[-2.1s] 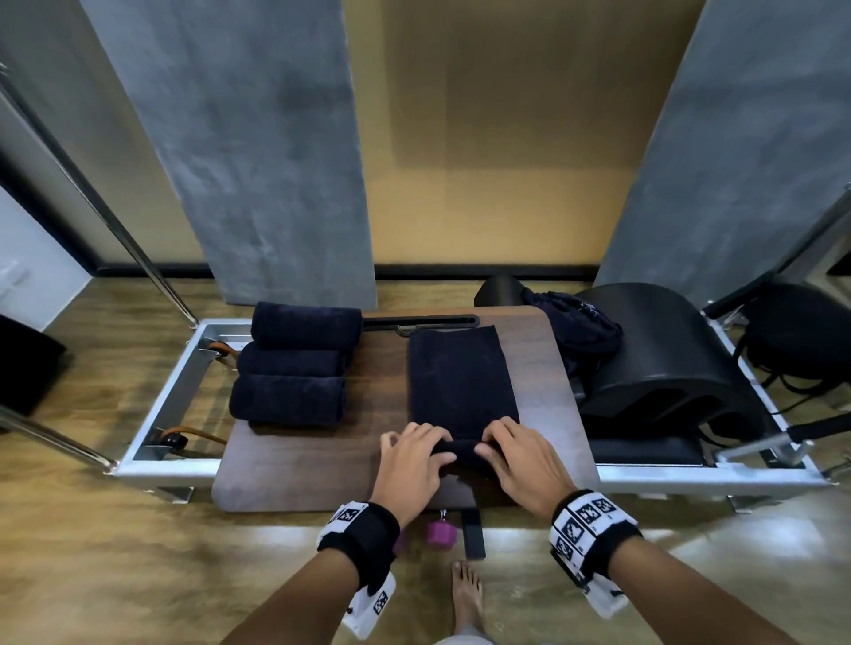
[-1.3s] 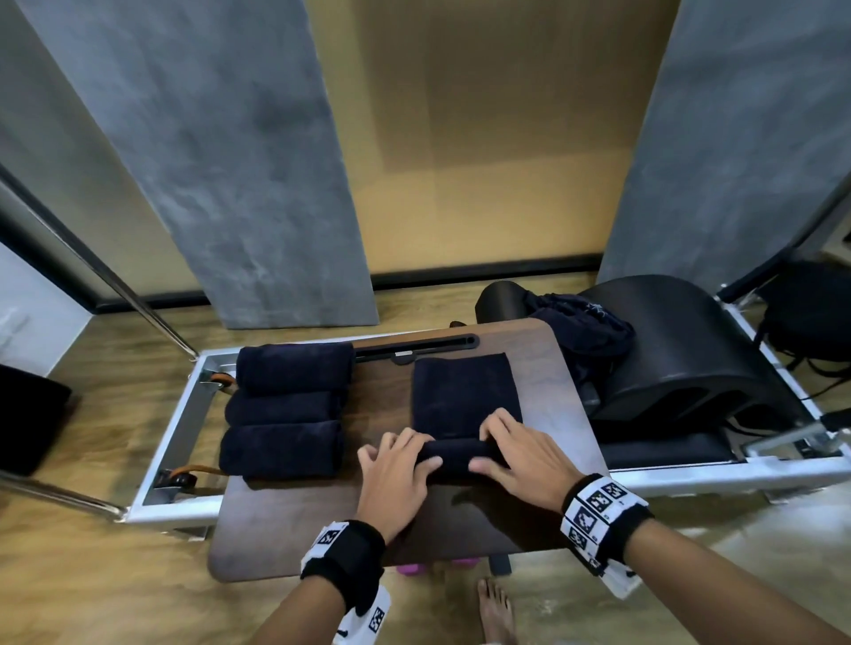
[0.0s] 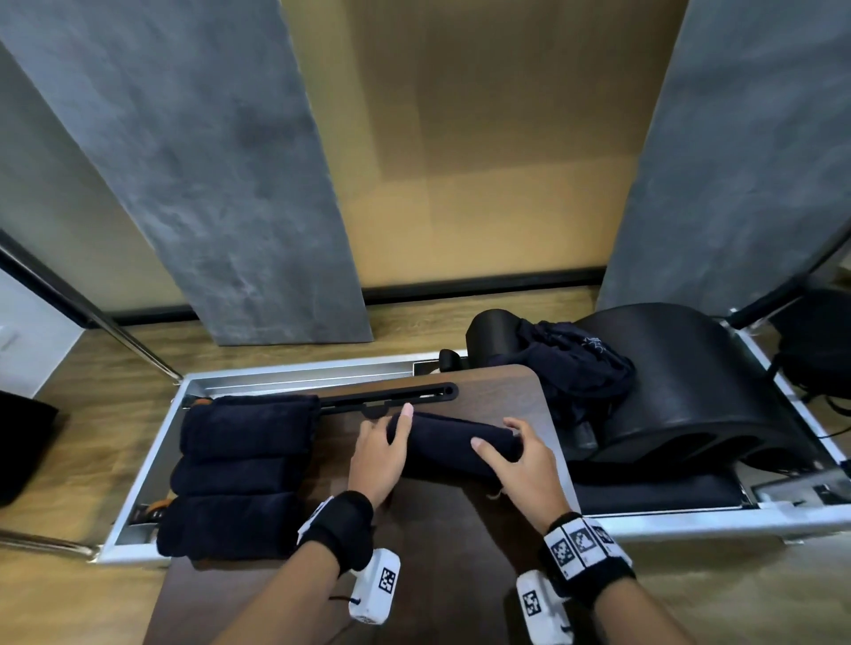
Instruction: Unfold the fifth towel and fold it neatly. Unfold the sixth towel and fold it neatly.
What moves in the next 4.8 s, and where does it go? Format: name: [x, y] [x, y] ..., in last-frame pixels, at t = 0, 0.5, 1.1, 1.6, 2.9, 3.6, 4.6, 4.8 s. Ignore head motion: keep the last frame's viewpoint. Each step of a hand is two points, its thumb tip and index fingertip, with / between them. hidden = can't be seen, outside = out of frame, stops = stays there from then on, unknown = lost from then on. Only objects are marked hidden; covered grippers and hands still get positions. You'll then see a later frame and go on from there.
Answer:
dark navy towel: [455, 444] [456, 438] [270, 463] [243, 480] [220, 481] stops
dark navy towel with white logo: [581, 359] [581, 359] [581, 359] [581, 359] [581, 359] [581, 359] [581, 359] [592, 336]
left hand: [408, 409]/[405, 417] [417, 405]/[404, 416] [185, 444]/[183, 445] [139, 479]/[170, 456] [626, 549]/[621, 565] [662, 434]/[641, 425] [610, 325]/[612, 323] [650, 301]/[648, 289]
right hand: [477, 442]/[497, 423] [485, 424]/[505, 437] [296, 452]/[316, 437] [258, 475]/[298, 454] [666, 567]/[650, 568] [724, 450]/[712, 453] [643, 349]/[631, 339] [643, 335]/[632, 300]

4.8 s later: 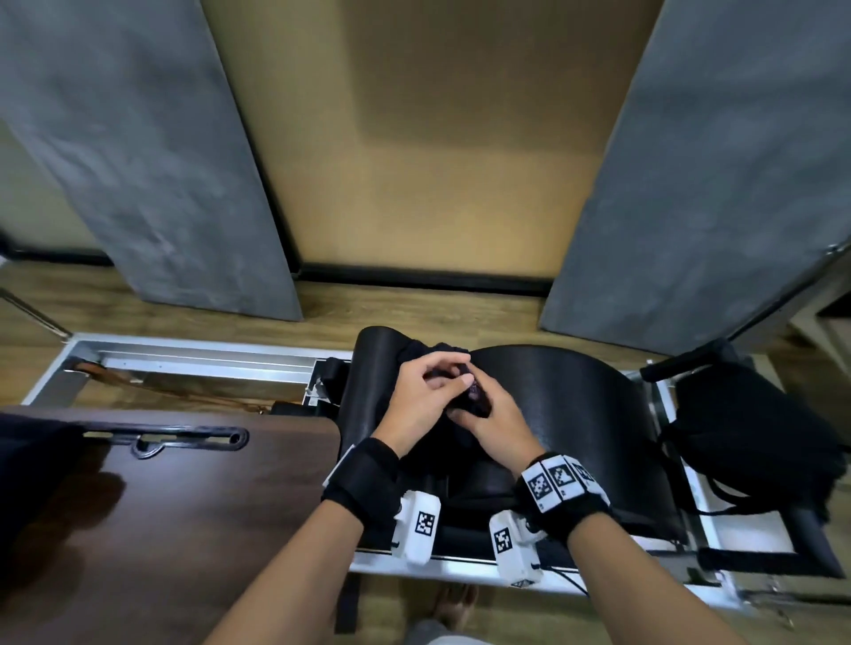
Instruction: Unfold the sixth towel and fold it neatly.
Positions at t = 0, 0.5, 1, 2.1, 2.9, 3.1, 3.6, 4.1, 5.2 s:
dark navy towel with white logo: [448, 384] [480, 478] outside outside outside [129, 623] [192, 568] [139, 615] outside
left hand: [464, 380]/[466, 364] [489, 553]/[483, 504] outside outside outside outside [110, 432]/[111, 424] [82, 541]/[84, 542] outside
right hand: [454, 415]/[459, 368] [532, 511]/[497, 505] outside outside [199, 580]/[197, 581] [265, 488]/[259, 493] [311, 437]/[311, 438] [231, 553]/[239, 524] [184, 595]/[173, 609]

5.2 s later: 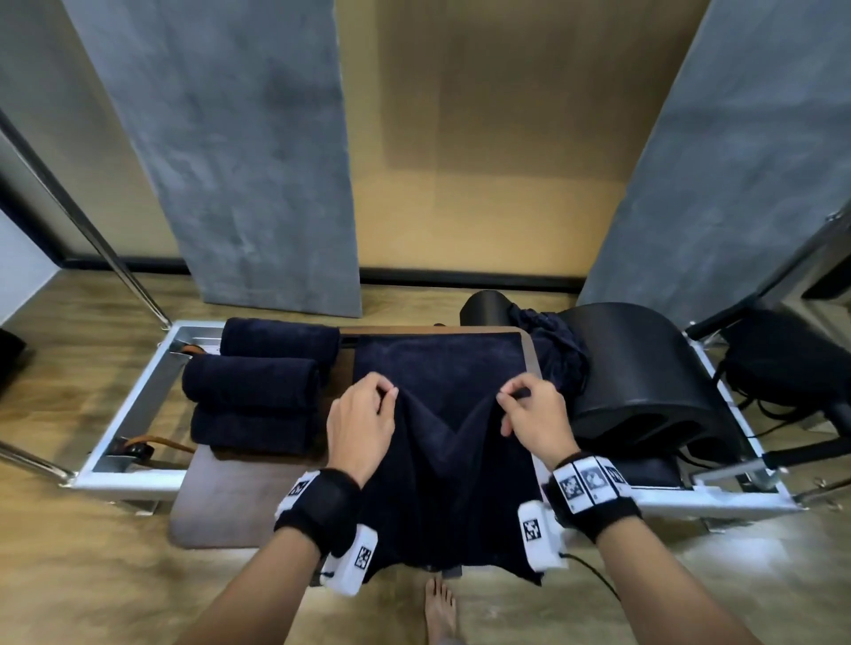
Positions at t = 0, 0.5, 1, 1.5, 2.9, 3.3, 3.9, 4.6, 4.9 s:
dark navy towel with white logo: [445, 450] [448, 444] [449, 445] [445, 449] [451, 390] [449, 391] [451, 372] [462, 409] [471, 401]
left hand: [390, 395]/[389, 403] [386, 438]/[373, 434] [361, 432]/[349, 414] [404, 572]/[390, 510] [374, 341]/[374, 342] [374, 342]/[378, 344] [350, 325]/[357, 320] [293, 313]/[296, 306] [286, 343]/[288, 339]
right hand: [505, 401]/[507, 404] [510, 426]/[521, 423] [533, 435]/[540, 421] [505, 541]/[513, 508] [510, 335]/[514, 334] [515, 342]/[513, 334] [563, 327]/[557, 323] [632, 309]/[630, 305] [651, 333]/[648, 339]

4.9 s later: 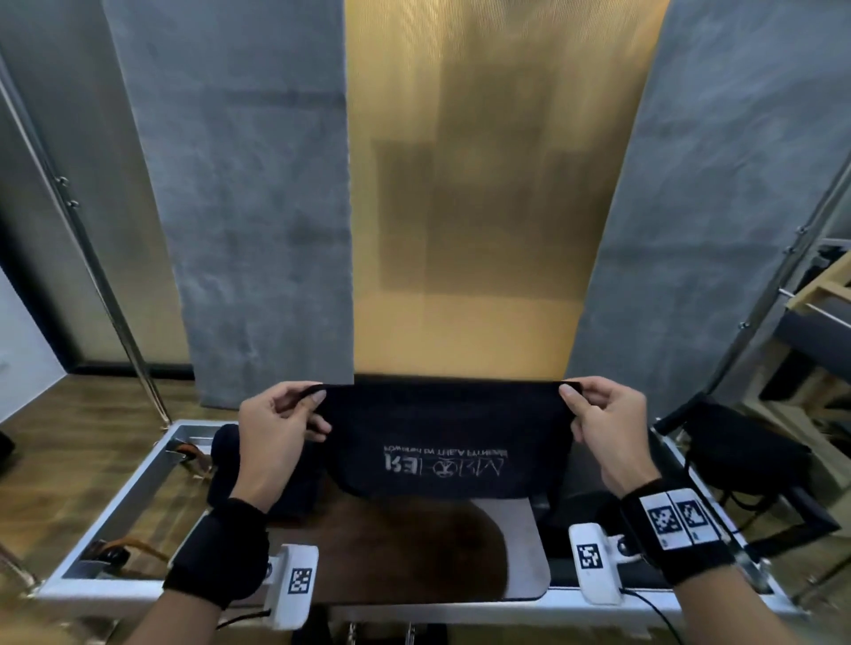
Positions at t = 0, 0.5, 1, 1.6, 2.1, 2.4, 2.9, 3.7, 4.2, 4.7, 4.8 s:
dark navy towel with white logo: [445, 440] [435, 493] [426, 417] [427, 517] [430, 525] [427, 523] [425, 522] [420, 513] [418, 509] [418, 505] [419, 497]
left hand: [316, 394]/[318, 390] [319, 396]/[317, 399] [312, 424]/[320, 427] [368, 515]/[354, 537] [431, 514]/[421, 456] [429, 520]/[421, 456] [429, 520]/[422, 455] [394, 613]/[381, 566] [351, 582]/[362, 570] [355, 504]/[354, 507] [358, 476]/[357, 480]
right hand: [566, 388]/[564, 392] [564, 392]/[563, 399] [558, 412]/[546, 425] [516, 517]/[513, 526] [481, 451]/[485, 462] [493, 434]/[492, 449] [508, 430]/[508, 436] [459, 613]/[464, 570] [459, 638]/[466, 591] [483, 535]/[481, 528] [483, 496]/[484, 490]

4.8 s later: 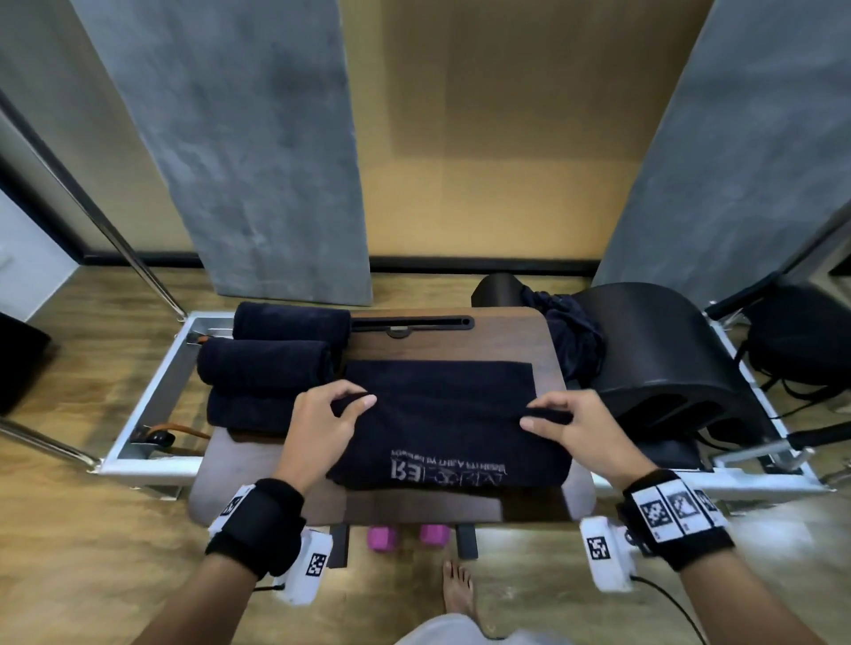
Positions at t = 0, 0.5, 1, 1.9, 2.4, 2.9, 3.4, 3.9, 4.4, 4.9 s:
dark navy towel with white logo: [447, 423] [456, 407] [461, 411] [460, 425] [459, 420] [462, 415] [460, 408] [460, 405] [458, 396] [457, 387]
left hand: [371, 399]/[371, 404] [393, 347]/[391, 341] [440, 411]/[435, 396] [415, 513]/[433, 502] [403, 479]/[412, 481] [448, 480]/[442, 464] [443, 442]/[427, 450] [451, 469]/[440, 437] [427, 418]/[429, 416] [430, 407]/[425, 401]
right hand: [524, 420]/[525, 414] [526, 347]/[520, 335] [510, 440]/[496, 453] [504, 513]/[489, 502] [491, 504]/[478, 494] [499, 471]/[480, 460] [492, 492]/[493, 468] [506, 459]/[481, 430] [480, 440]/[472, 422] [467, 422]/[474, 399]

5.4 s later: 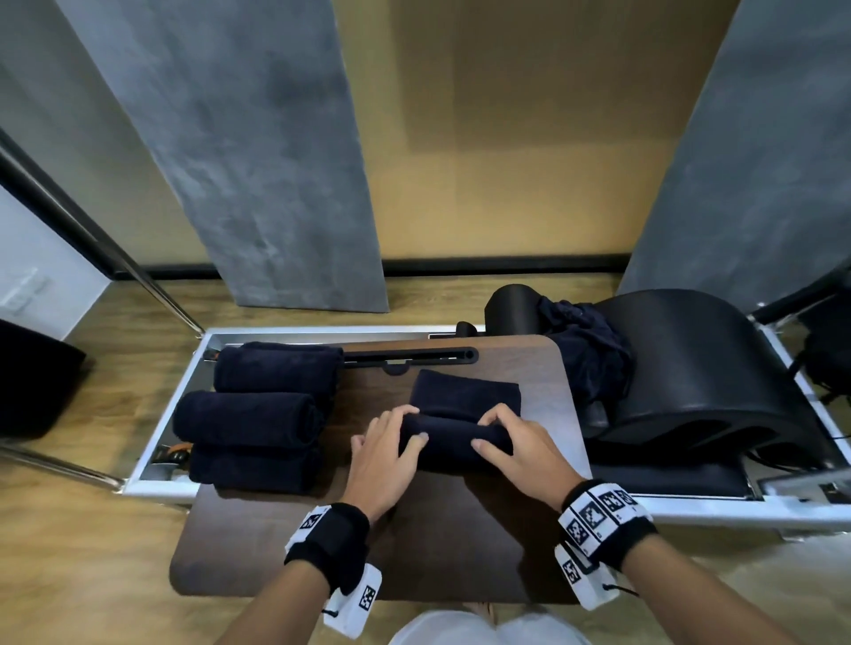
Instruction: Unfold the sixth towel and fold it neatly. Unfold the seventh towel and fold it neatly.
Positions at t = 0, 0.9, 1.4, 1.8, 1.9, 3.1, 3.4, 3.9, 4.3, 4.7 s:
dark navy towel with white logo: [460, 426] [473, 406] [481, 403] [415, 338] [371, 334] [278, 372] [268, 372] [258, 367] stops
left hand: [420, 432]/[421, 415] [427, 376]/[417, 373] [438, 361]/[422, 371] [341, 297]/[337, 298] [301, 292]/[300, 294] [199, 347]/[232, 348] [150, 344]/[168, 343] [304, 421]/[309, 435] [529, 489]/[522, 480] [712, 514]/[697, 504]
right hand: [475, 443]/[482, 430] [510, 388]/[523, 400] [516, 380]/[518, 398] [439, 317]/[448, 315] [405, 314]/[409, 316] [277, 357]/[291, 363] [282, 352]/[322, 356] [374, 408]/[371, 405] [567, 504]/[563, 495] [761, 550]/[749, 537]

